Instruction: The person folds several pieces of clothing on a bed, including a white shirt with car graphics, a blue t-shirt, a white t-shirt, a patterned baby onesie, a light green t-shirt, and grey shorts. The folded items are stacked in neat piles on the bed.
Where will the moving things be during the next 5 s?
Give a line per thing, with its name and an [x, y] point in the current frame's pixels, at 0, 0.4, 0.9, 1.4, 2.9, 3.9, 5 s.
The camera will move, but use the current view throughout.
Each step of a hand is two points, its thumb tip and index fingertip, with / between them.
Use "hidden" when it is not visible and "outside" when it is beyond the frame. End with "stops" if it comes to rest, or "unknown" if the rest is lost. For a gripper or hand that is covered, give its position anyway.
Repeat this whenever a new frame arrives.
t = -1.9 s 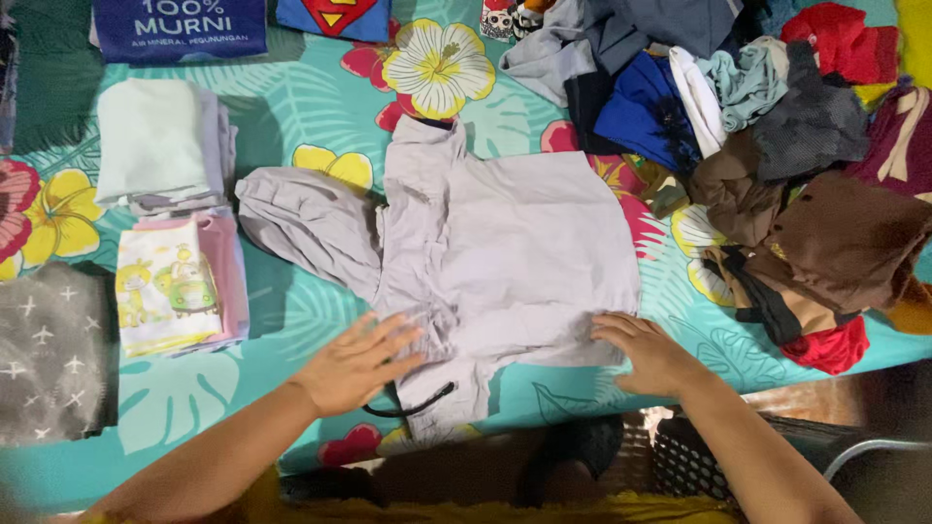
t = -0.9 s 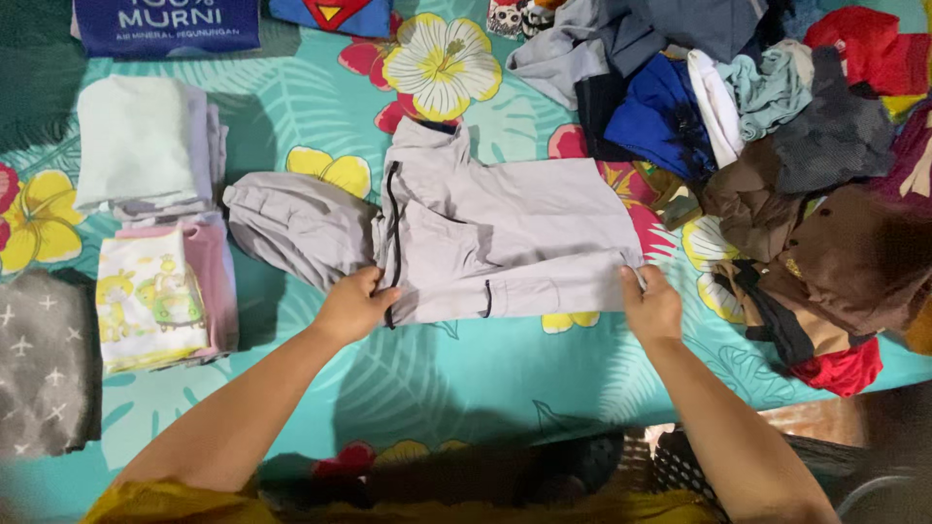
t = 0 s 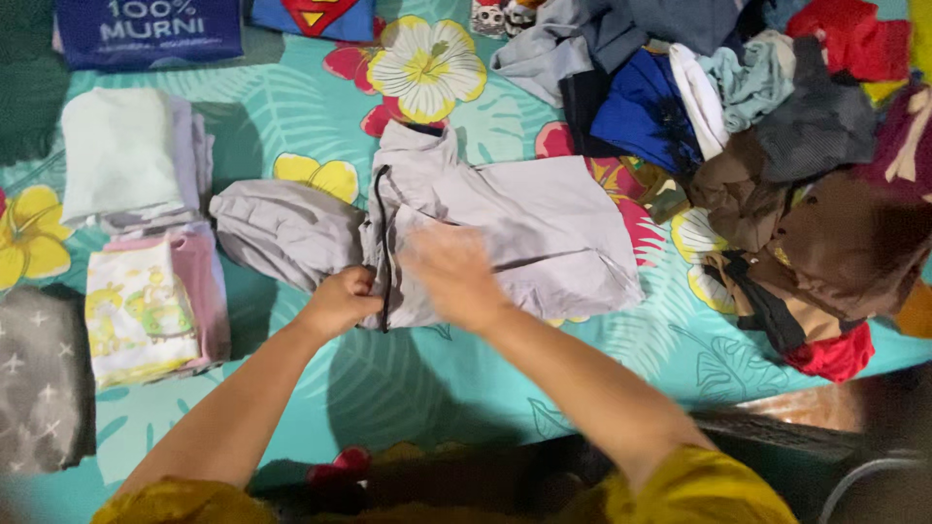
light grey hooded shirt: [469, 236] [463, 230] [466, 231] [467, 235] [466, 238] [463, 232] [471, 269]
left hand: [377, 302]/[376, 288] [385, 292]/[372, 282] [383, 280]/[374, 277] [410, 333]/[414, 296] [434, 298]/[414, 241] [392, 161]/[378, 141] [419, 246]/[402, 201]
right hand: [436, 282]/[417, 258] [446, 321]/[447, 311] [598, 327]/[612, 327] [619, 308]/[637, 279] [531, 281]/[555, 233] [580, 168]/[584, 157] [577, 240]/[609, 206]

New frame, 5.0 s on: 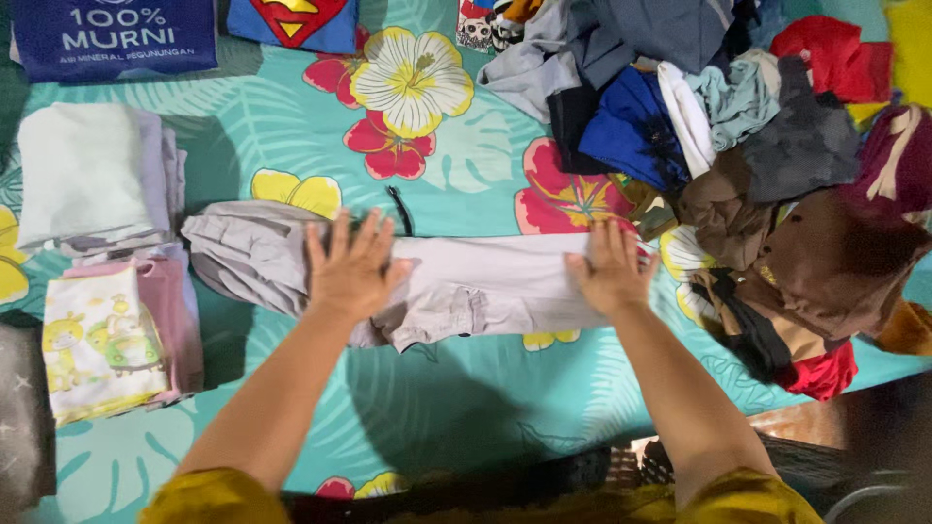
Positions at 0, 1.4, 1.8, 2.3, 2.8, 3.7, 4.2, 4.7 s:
light grey hooded shirt: [459, 284] [470, 277] [482, 280] [518, 275] [592, 273] [502, 270] [262, 400] outside
left hand: [403, 262]/[385, 214] [469, 367]/[466, 305] [419, 308]/[407, 257] [422, 253]/[445, 253] [539, 291]/[549, 265] [400, 249]/[434, 259] [205, 437]/[229, 371] outside
right hand: [568, 252]/[601, 216] [490, 283]/[492, 243] [463, 319]/[476, 264] [448, 337]/[475, 277] [582, 295]/[545, 285] [532, 283]/[524, 268] [285, 387]/[275, 331] outside/[9, 385]

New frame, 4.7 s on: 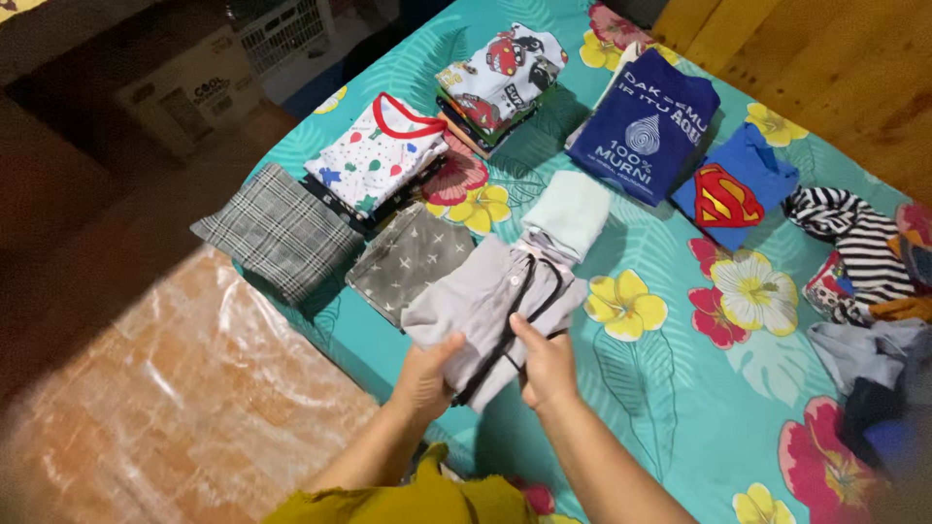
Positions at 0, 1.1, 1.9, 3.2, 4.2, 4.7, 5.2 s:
light grey hooded shirt: [492, 313] [380, 146] [386, 126] hidden [482, 190] stops
royal blue garment: [914, 444] [914, 444] [914, 444] [914, 444] [914, 444] [914, 444] [848, 470]
left hand: [458, 339]/[467, 310] [346, 159]/[337, 153] [427, 167]/[401, 129] [666, 423]/[648, 403] outside outside outside
right hand: [519, 314]/[530, 293] [575, 373]/[568, 370] [602, 403]/[595, 399] outside outside [790, 466]/[858, 425] [903, 506]/[912, 500]

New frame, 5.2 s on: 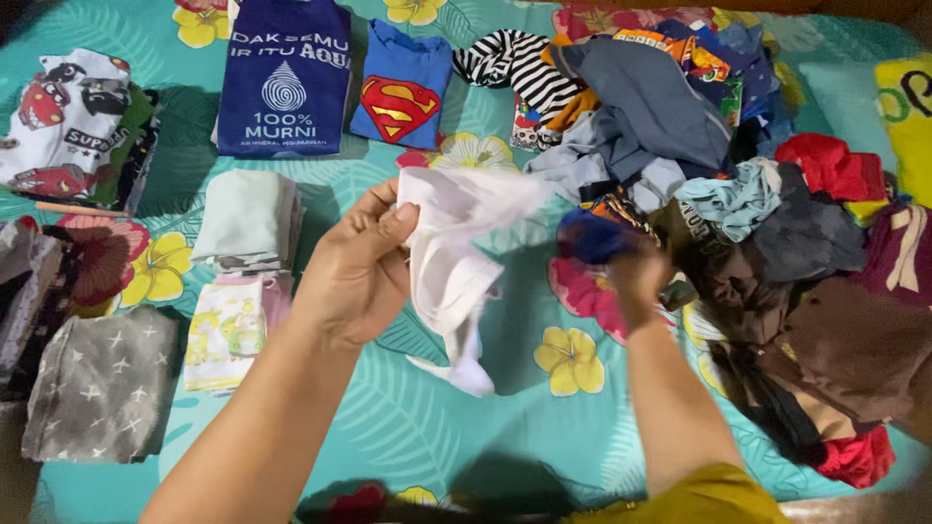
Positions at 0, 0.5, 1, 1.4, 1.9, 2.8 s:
white garment: [454, 255] [450, 227] [450, 223] [457, 287] [464, 298] [437, 290]
royal blue garment: [594, 237] [693, 192] stops
left hand: [410, 206]/[425, 183] [360, 178]/[370, 153] [306, 228]/[324, 225] [375, 328]/[334, 291] [329, 368]/[331, 356] [466, 359]/[483, 337]
right hand: [623, 240]/[625, 231] [536, 266]/[536, 239] [658, 273]/[656, 272] [574, 339]/[597, 348] [616, 370]/[616, 363] [558, 283]/[566, 240]

